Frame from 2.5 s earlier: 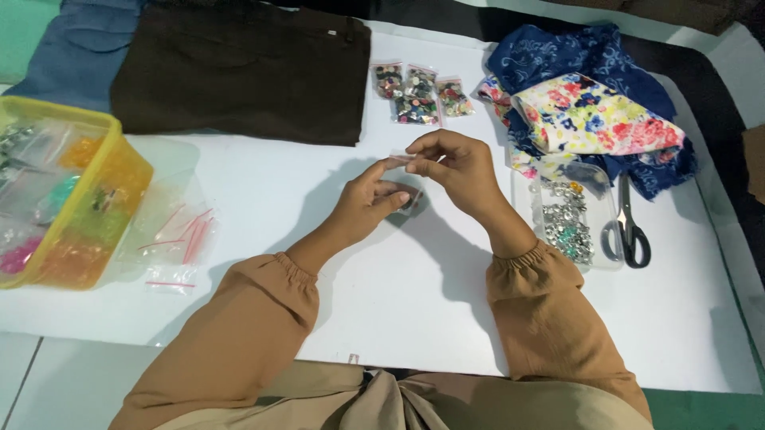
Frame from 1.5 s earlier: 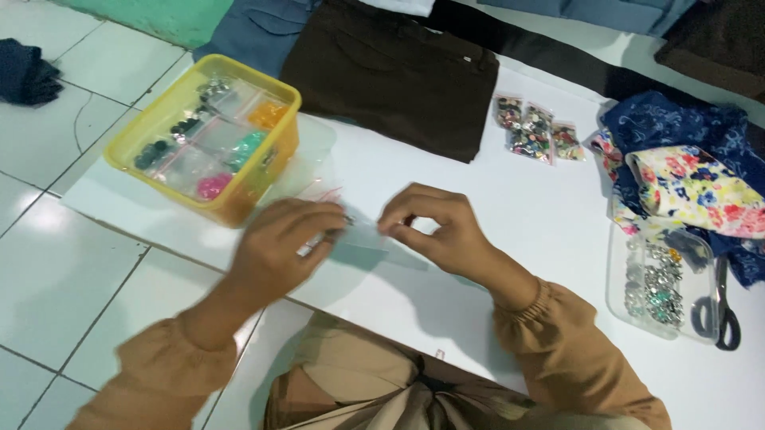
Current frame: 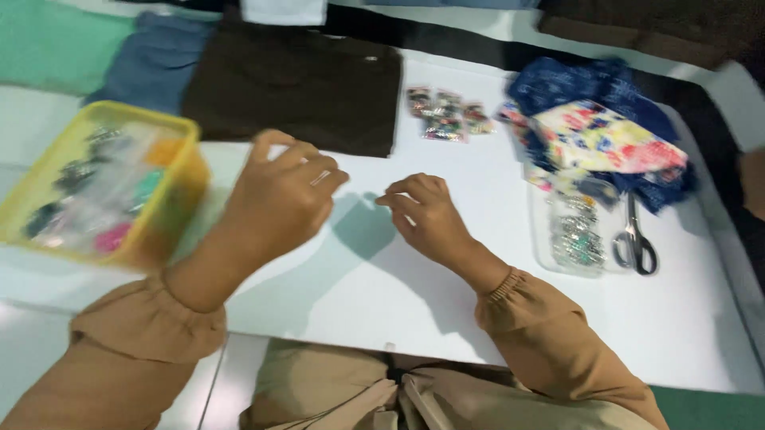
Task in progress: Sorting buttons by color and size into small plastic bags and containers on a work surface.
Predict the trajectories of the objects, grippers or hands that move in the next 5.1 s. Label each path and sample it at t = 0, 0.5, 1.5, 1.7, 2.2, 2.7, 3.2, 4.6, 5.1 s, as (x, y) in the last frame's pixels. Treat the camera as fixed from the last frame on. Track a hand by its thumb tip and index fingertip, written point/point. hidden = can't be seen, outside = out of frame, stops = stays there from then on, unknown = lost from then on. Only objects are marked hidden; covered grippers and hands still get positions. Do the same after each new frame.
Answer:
dark brown button: hidden hidden hidden hidden hidden hidden hidden (517, 193) (461, 189)
left hand: (328, 183)/(338, 183) (545, 241)/(549, 244) (558, 214)/(561, 216) (558, 213)/(561, 216) (580, 202)/(582, 202) (583, 192)/(588, 191) (584, 202)/(586, 199) (517, 191)/(522, 188) (455, 190)/(461, 185)
right hand: (396, 208)/(383, 204) (622, 211)/(616, 198) (577, 222)/(572, 216) (580, 222)/(574, 215) (595, 209)/(595, 195) (599, 203)/(597, 193) (616, 202)/(616, 189) (617, 187)/(617, 185) (485, 191)/(486, 188)

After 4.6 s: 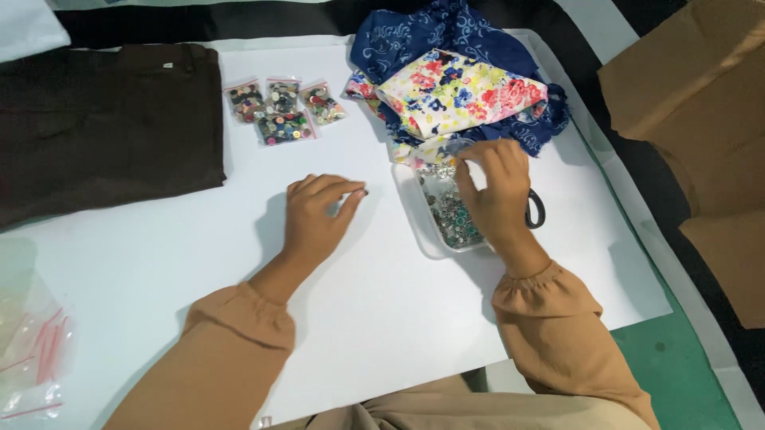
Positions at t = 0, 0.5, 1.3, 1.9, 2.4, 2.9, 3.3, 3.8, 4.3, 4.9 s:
dark brown button: (365, 192) (312, 201) (307, 209) stops
left hand: (360, 193)/(363, 188) (300, 207)/(304, 199) (295, 207)/(302, 192) (439, 214)/(446, 206) (433, 208)/(440, 211) (433, 197)/(437, 200) (442, 190)/(452, 192) (437, 183)/(450, 170) (438, 183)/(451, 171) (436, 181)/(447, 164)
right hand: (462, 157)/(457, 158) (328, 201)/(327, 198) (325, 208)/(318, 201) (474, 204)/(465, 190) (463, 217)/(458, 201) (455, 217)/(449, 207) (455, 211)/(449, 203) (442, 241)/(439, 231) (452, 214)/(448, 206) (442, 199)/(440, 189)

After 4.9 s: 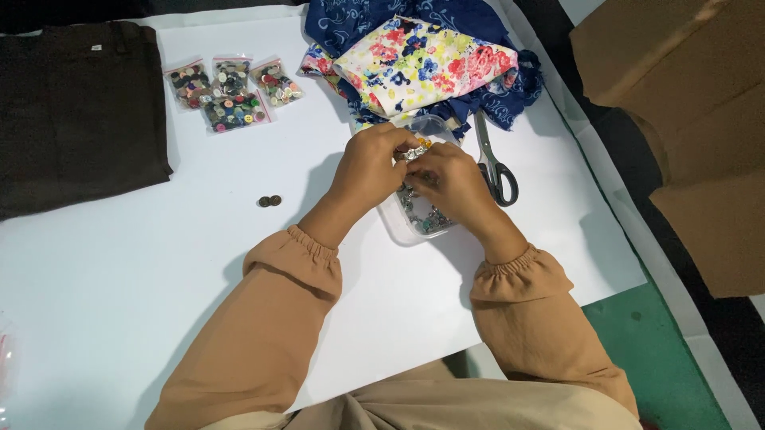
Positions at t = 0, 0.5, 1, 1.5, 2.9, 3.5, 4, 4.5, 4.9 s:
dark brown button: (400, 150) (383, 160) hidden hidden (259, 215) stops
dark brown button: hidden (396, 177) (332, 190) (261, 204) (268, 211) stops
left hand: (401, 162)/(412, 143) (384, 167)/(397, 149) (248, 214)/(246, 202) (240, 221)/(239, 199) (238, 217)/(242, 196) (373, 239)/(386, 236) (404, 180)/(415, 169) (399, 188)/(411, 187) (402, 182)/(414, 180)
right hand: (409, 180)/(405, 170) (404, 190)/(401, 182) (359, 166)/(354, 150) (267, 212)/(266, 199) (281, 210)/(272, 203) (446, 170)/(436, 159) (424, 188)/(421, 170) (433, 183)/(422, 171) (443, 176)/(427, 162)

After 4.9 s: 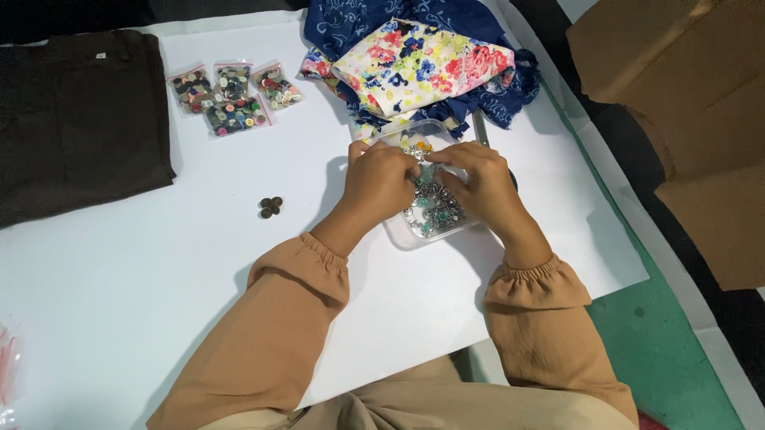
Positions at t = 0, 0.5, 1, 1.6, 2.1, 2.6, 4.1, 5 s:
dark brown button: hidden hidden hidden hidden hidden hidden (245, 218) (262, 223)
left hand: (403, 180)/(414, 177) (424, 217)/(427, 198) (407, 187)/(420, 184) (404, 181)/(424, 174) (425, 186)/(435, 159) (427, 168)/(430, 159) (236, 229)/(237, 221) (256, 229)/(251, 215)
right hand: (443, 173)/(427, 159) (450, 217)/(447, 195) (445, 181)/(438, 176) (442, 200)/(436, 192) (437, 174)/(435, 171) (433, 159)/(434, 154) (281, 212)/(268, 213) (289, 216)/(279, 211)

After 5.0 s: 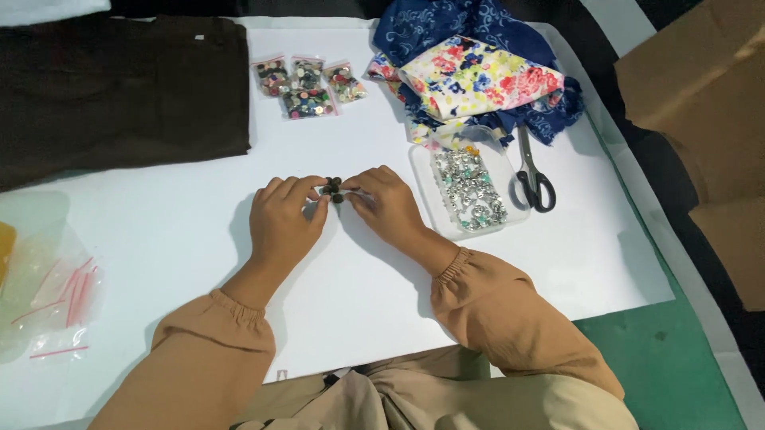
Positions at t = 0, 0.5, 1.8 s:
left hand: (321, 200)/(322, 186) (424, 216)/(435, 215) (440, 171)/(444, 179)
right hand: (351, 193)/(344, 187) (486, 159)/(480, 150) (480, 172)/(475, 165)

